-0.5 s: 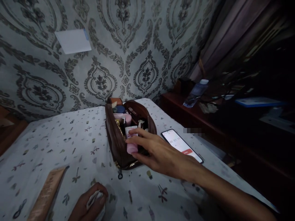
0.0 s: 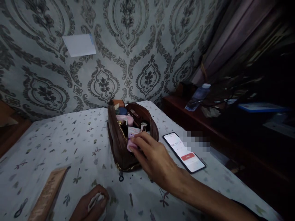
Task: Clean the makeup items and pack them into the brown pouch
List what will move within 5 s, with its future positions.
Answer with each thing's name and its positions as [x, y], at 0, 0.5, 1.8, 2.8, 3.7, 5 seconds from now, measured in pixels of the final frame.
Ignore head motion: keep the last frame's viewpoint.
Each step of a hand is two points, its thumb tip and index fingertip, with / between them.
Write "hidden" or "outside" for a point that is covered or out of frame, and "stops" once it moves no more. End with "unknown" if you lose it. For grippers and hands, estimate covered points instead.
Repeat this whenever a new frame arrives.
beige cosmetic tube: [48, 193] [48, 193] [42, 204] outside outside [55, 220]
crumpled white wipe: [96, 203] [97, 204] [38, 198] hidden hidden hidden
right hand: [133, 146]/[129, 147] [134, 142]/[134, 149] [145, 174]/[137, 170] outside/[63, 214] [94, 211]/[88, 205] [87, 216]/[83, 203]

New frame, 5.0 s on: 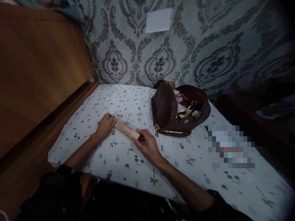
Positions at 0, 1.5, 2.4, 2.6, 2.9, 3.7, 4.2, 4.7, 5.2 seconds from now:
beige cosmetic tube: [126, 130] [126, 132] [125, 134] [125, 134] [123, 134] [124, 139] [120, 138] stops
crumpled white wipe: hidden hidden hidden hidden [105, 125] [104, 131] [103, 135] [103, 133] [104, 130]
left hand: [116, 120]/[115, 121] [114, 120]/[115, 121] [113, 122]/[112, 124] [112, 124]/[111, 125] [107, 124]/[106, 126] [120, 134]/[119, 135] [102, 131]/[104, 130] [131, 138]/[126, 138] [107, 126]/[104, 132]
right hand: [136, 140]/[135, 133] [135, 139]/[135, 138] [135, 144]/[134, 136] [135, 141]/[135, 135] [134, 140]/[136, 134] [133, 145]/[134, 137] [132, 143]/[134, 136] [131, 147]/[133, 140] [130, 148]/[130, 139]

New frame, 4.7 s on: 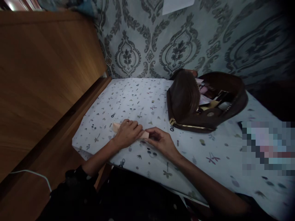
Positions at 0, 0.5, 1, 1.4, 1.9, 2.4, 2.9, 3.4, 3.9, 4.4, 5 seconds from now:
beige cosmetic tube: [131, 131] [132, 132] [135, 126] [138, 122] [140, 120] [135, 124] [141, 118] [147, 109] [165, 126] [156, 128] [167, 127]
crumpled white wipe: [117, 124] [118, 122] [115, 118] [123, 118] [125, 115] [120, 109] [130, 112] [140, 121] [142, 130] [134, 146] [141, 141]
left hand: [144, 130]/[139, 130] [121, 118]/[118, 123] [113, 109]/[116, 112] [117, 111]/[123, 111] [120, 106]/[128, 105] [120, 104]/[125, 105] [130, 102]/[137, 104] [150, 122]/[146, 121] [149, 134]/[147, 126] [146, 127]/[146, 134] [146, 124]/[146, 131]
right hand: [144, 139]/[146, 132] [143, 140]/[143, 132] [146, 136]/[146, 127] [145, 135]/[147, 128] [146, 134]/[147, 129] [147, 135]/[146, 137] [147, 135]/[150, 131] [150, 135]/[149, 125] [157, 128]/[154, 123] [158, 128]/[153, 121] [155, 132]/[157, 124]

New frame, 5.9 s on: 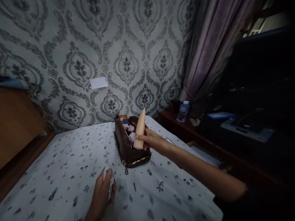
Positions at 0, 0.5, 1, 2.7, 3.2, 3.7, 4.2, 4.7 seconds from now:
beige cosmetic tube: [140, 130] [133, 123] [131, 127] [136, 133] stops
left hand: [113, 167]/[112, 176] [114, 170]/[112, 174] [115, 172]/[116, 177] [114, 113]/[117, 116] [122, 114]/[123, 118] [121, 112]/[123, 118] [123, 118]/[121, 118] [124, 117]/[123, 118]
right hand: [131, 136]/[135, 136] [131, 130]/[135, 123] [129, 132]/[131, 131] [140, 113]/[131, 119] [135, 112]/[127, 118] [129, 113]/[126, 116] [131, 112]/[126, 116] [131, 117]/[128, 114]

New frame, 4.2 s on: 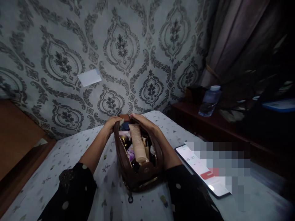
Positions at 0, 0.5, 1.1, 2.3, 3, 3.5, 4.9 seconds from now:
brown leather pouch: [138, 153] [138, 153] [139, 153] [138, 155] [137, 156] [135, 159] [129, 158]
left hand: [123, 120]/[121, 119] [125, 118]/[123, 119] [123, 118]/[124, 113] [126, 115]/[125, 109] [126, 120]/[130, 114] [126, 138]/[134, 127] [143, 169]/[140, 147]
right hand: [131, 113]/[125, 118] [132, 118]/[129, 114] [132, 118]/[128, 114] [128, 117]/[126, 113] [128, 121]/[125, 118] [135, 135]/[129, 126] [142, 152]/[141, 136]

